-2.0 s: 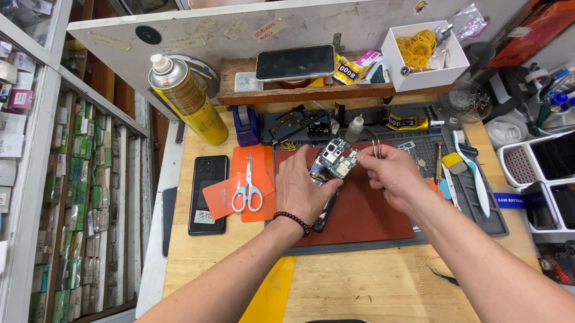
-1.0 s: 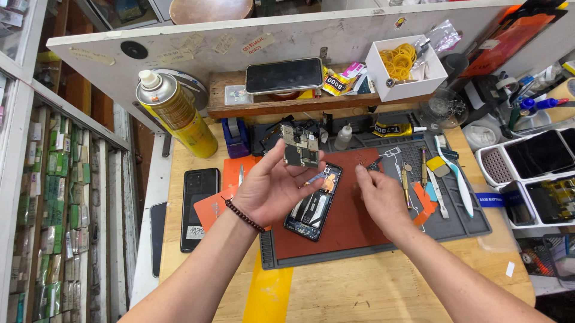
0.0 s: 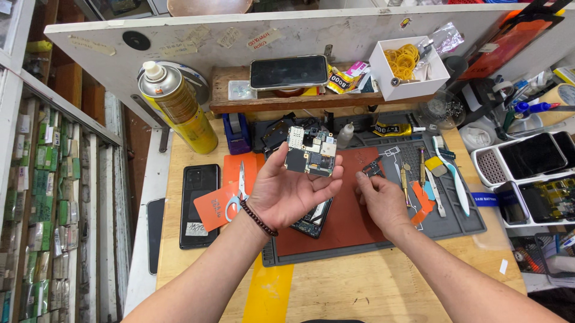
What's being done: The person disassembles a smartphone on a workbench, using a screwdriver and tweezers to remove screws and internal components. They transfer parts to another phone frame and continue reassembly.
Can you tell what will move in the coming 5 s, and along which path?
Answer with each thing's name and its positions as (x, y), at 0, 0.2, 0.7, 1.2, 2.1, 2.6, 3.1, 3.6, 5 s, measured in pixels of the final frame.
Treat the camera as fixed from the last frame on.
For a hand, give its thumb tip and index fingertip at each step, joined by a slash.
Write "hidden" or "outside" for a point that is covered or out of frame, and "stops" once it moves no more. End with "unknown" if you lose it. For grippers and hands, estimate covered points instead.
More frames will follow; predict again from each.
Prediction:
phone motherboard: (311, 151) (310, 152) (303, 162) (263, 148) (283, 128) stops
open phone frame with copper patch: (314, 215) (314, 215) (314, 215) (314, 215) (314, 215) (314, 215) (328, 189) (323, 195) (344, 199)
silver curved tweezers: hidden hidden hidden hidden (357, 184) (359, 183) (359, 181) (359, 179) (390, 159)
left hand: (283, 143)/(327, 145) (281, 142)/(327, 144) (300, 156)/(300, 156) (271, 162)/(249, 132) (283, 145)/(269, 113) (293, 157)/(284, 135) (322, 222)/(289, 185) (319, 208)/(293, 187) (329, 200)/(323, 200)
right hand: (358, 175)/(357, 195) (358, 174)/(357, 195) (356, 174)/(356, 194) (353, 177)/(355, 196) (347, 179)/(349, 199) (348, 178)/(349, 197) (350, 179)/(349, 194) (350, 177)/(350, 194) (381, 161)/(382, 163)

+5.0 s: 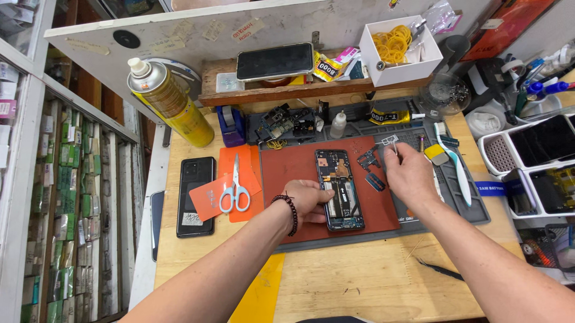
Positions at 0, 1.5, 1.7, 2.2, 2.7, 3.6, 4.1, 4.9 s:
open phone frame with copper patch: (339, 189) (261, 183) (258, 182) (255, 182) (249, 182) (249, 182) (245, 181) (235, 186)
black smartphone: (196, 196) (214, 196) (213, 196) (186, 187) (223, 188) (310, 184) stops
light blue scissors: (234, 190) (234, 190) (234, 190) hidden hidden (239, 202) (218, 193) (202, 179)
silver curved tweezers: (395, 149) (284, 166) (281, 165) (276, 165) (273, 163) (314, 158) (268, 192) (259, 203)
left hand: (332, 192)/(326, 192) (235, 177)/(197, 173) (233, 176)/(209, 180) (181, 166)/(186, 168) (220, 161)/(232, 162) (241, 205)/(233, 201) (213, 198)/(211, 201) (211, 189)/(206, 184)
right hand: (386, 151)/(387, 153) (277, 176)/(283, 181) (276, 175)/(283, 181) (274, 177)/(283, 174) (260, 168)/(265, 176) (302, 173)/(316, 169) (269, 216)/(269, 188) (267, 220)/(262, 200)

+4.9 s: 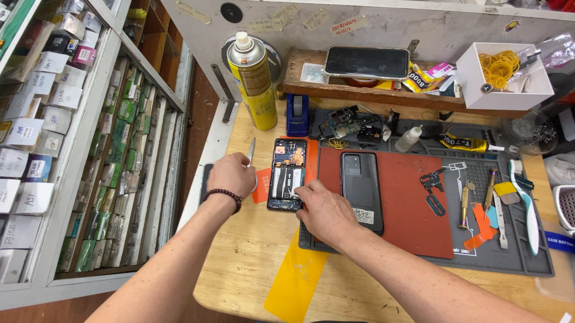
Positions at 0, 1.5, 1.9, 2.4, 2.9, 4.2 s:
phone back cover: hidden (364, 191) (380, 185) (393, 177) (248, 169) (291, 176)
light blue scissors: (250, 160) (238, 171) (238, 171) (238, 171) hidden (235, 164)
silver curved tweezers: (296, 196) (387, 186) (400, 186) (432, 182) (336, 175) (318, 176)
left hand: (252, 171)/(246, 165) (340, 181)/(339, 179) (355, 176)/(356, 179) (358, 173)/(356, 174) (239, 160)/(243, 156) (241, 167)/(237, 168)
right hand: (301, 215)/(299, 193) (357, 189)/(368, 192) (370, 191)/(382, 193) (401, 183)/(397, 183) (322, 179)/(322, 183) (311, 189)/(316, 191)

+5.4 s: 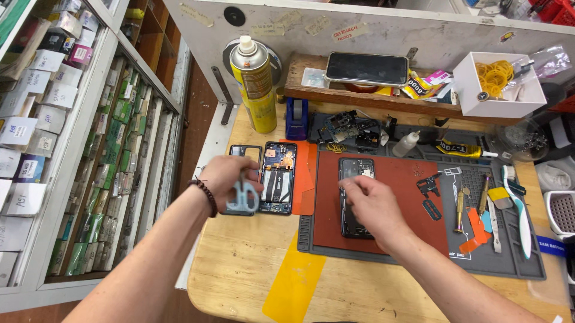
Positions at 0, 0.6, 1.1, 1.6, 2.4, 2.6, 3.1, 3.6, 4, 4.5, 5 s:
light blue scissors: (243, 191) (382, 194) (528, 213) outside outside outside hidden hidden hidden hidden hidden
silver curved tweezers: (344, 196) (424, 201) stops
left hand: (250, 160)/(257, 169) (368, 166)/(370, 169) (437, 190)/(431, 196) (494, 196)/(492, 207) (411, 171)/(412, 177) (369, 163)/(370, 169) (317, 183)/(316, 183) (330, 195)/(331, 196) (338, 204)/(335, 201) (332, 208)/(321, 208) (347, 181)/(327, 160)
right hand: (343, 181)/(339, 191) (418, 185)/(399, 191) (532, 202)/(528, 199) outside outside (530, 156)/(529, 158) (385, 202)/(385, 200) (368, 209)/(372, 202) (367, 211)/(364, 207) (367, 205)/(365, 199) (361, 207)/(362, 196)

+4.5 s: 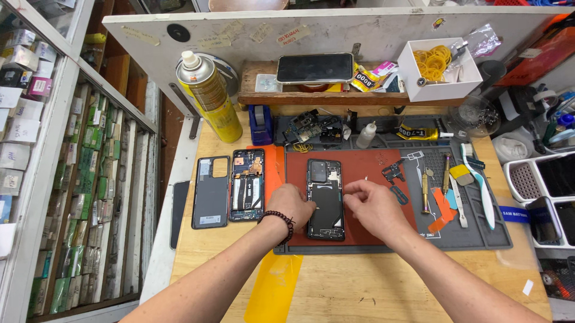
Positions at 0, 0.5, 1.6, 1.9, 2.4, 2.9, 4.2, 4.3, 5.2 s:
black camera lens cover: (317, 171) (319, 168) (316, 172) (318, 172) (316, 167) (298, 180) (215, 191) stops
left hand: (313, 207)/(303, 208) (325, 178)/(303, 160) (316, 186)/(310, 161) (314, 186)/(311, 161) (312, 174)/(306, 167) (305, 191)/(292, 169) (230, 198)/(209, 189) (229, 196)/(206, 186) (317, 202)/(298, 193)
right hand: (346, 199)/(345, 193) (341, 201)/(342, 191) (325, 188)/(325, 163) (323, 187)/(326, 166) (323, 174)/(327, 158) (311, 170)/(310, 169) (368, 170)/(364, 173) (378, 169)/(375, 172) (336, 187)/(337, 176)

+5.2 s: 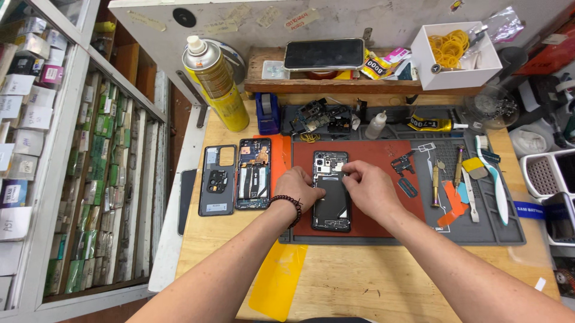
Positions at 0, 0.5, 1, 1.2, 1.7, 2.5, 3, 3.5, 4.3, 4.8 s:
black wireless charging sheet: (332, 197) (332, 197) (332, 197) (332, 197) (332, 197) (332, 197) (333, 191) (332, 190) (333, 189) (332, 184)
left hand: (324, 194)/(306, 184) (326, 197)/(310, 186) (326, 195)/(312, 184) (325, 193)/(313, 185) (318, 188)/(314, 184) (315, 182)/(314, 175) (322, 188)/(317, 175) (322, 188)/(317, 177) (326, 189)/(322, 189) (328, 186)/(323, 188)
right hand: (344, 179)/(345, 168) (343, 179)/(343, 172) (345, 174)/(334, 151) (348, 173)/(333, 155) (345, 170)/(333, 147) (351, 184)/(353, 168) (345, 178)/(348, 167) (344, 178)/(344, 178) (348, 176)/(348, 176) (349, 170)/(349, 169)

